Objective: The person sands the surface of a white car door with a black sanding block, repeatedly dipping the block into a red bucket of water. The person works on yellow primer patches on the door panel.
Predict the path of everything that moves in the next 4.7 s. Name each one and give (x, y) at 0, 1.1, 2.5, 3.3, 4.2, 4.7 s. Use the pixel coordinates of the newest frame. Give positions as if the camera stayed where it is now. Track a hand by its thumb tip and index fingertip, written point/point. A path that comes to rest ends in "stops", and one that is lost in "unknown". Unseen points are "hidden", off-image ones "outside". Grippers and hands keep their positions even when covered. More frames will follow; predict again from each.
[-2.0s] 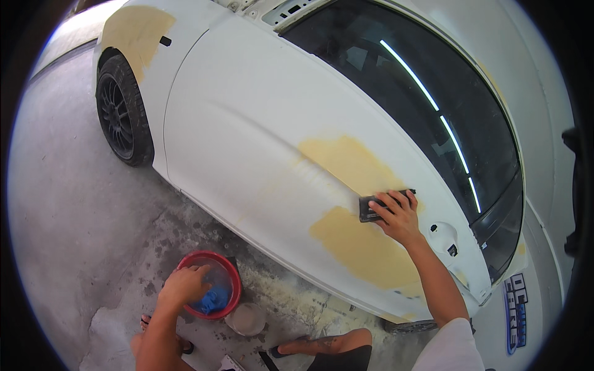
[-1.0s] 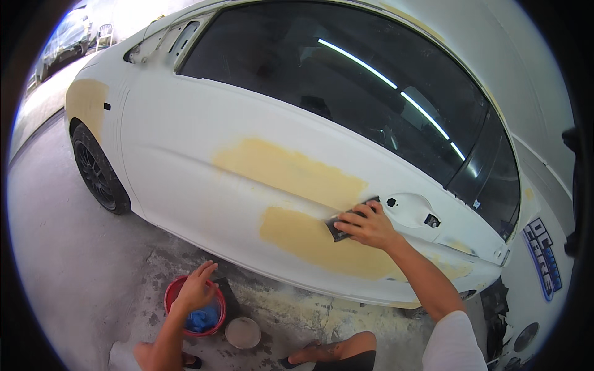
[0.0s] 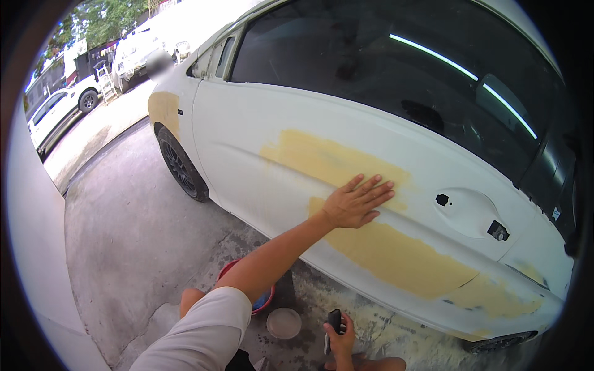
black sanding block: (334, 324) (345, 329) (259, 302) (247, 266) (249, 259) (251, 259)
left hand: (377, 213)/(391, 190) (401, 212)/(405, 176) (247, 301)/(246, 303) (234, 256)/(251, 256) (240, 251)/(253, 246) (247, 256)/(255, 247)
right hand: (325, 325)/(342, 316) (360, 318)/(349, 317) (254, 289)/(256, 300) (243, 266)/(257, 253) (244, 258)/(256, 245) (246, 260)/(258, 244)

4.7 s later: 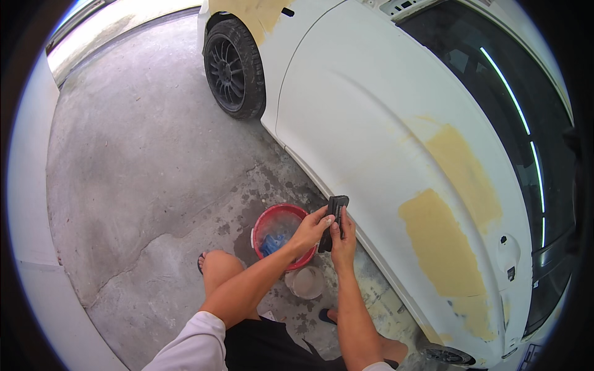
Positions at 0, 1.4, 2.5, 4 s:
black sanding block: (333, 221) (332, 216) (287, 195) (298, 195)
black folded sandpaper: hidden (316, 214) (317, 232) (432, 140)
left hand: (332, 217)/(338, 207) (323, 216)/(325, 205) (301, 202)/(280, 187) (300, 201)/(292, 187)
right hand: (333, 222)/(344, 206) (325, 231)/(336, 209) (314, 233)/(318, 227) (441, 159)/(436, 141)

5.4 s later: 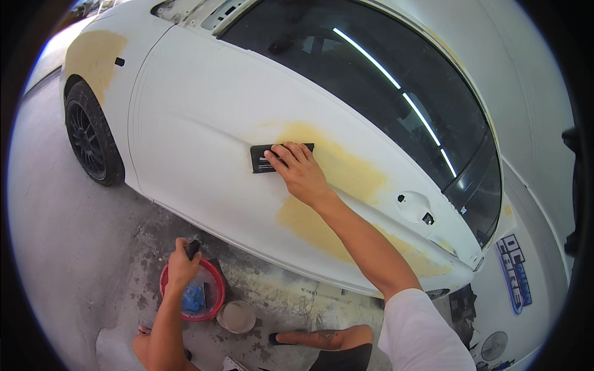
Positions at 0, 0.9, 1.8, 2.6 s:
black sanding block: (192, 249) (185, 250) (181, 247) (171, 253)
black folded sandpaper: (277, 157) (266, 149) (307, 148) (357, 183)
left hand: (197, 255)/(186, 244) (190, 254)/(180, 243) (183, 254)/(172, 242) (175, 262)/(163, 249)
right hand: (301, 176)/(285, 161) (283, 172)/(270, 147) (303, 166)/(301, 145) (364, 198)/(352, 187)

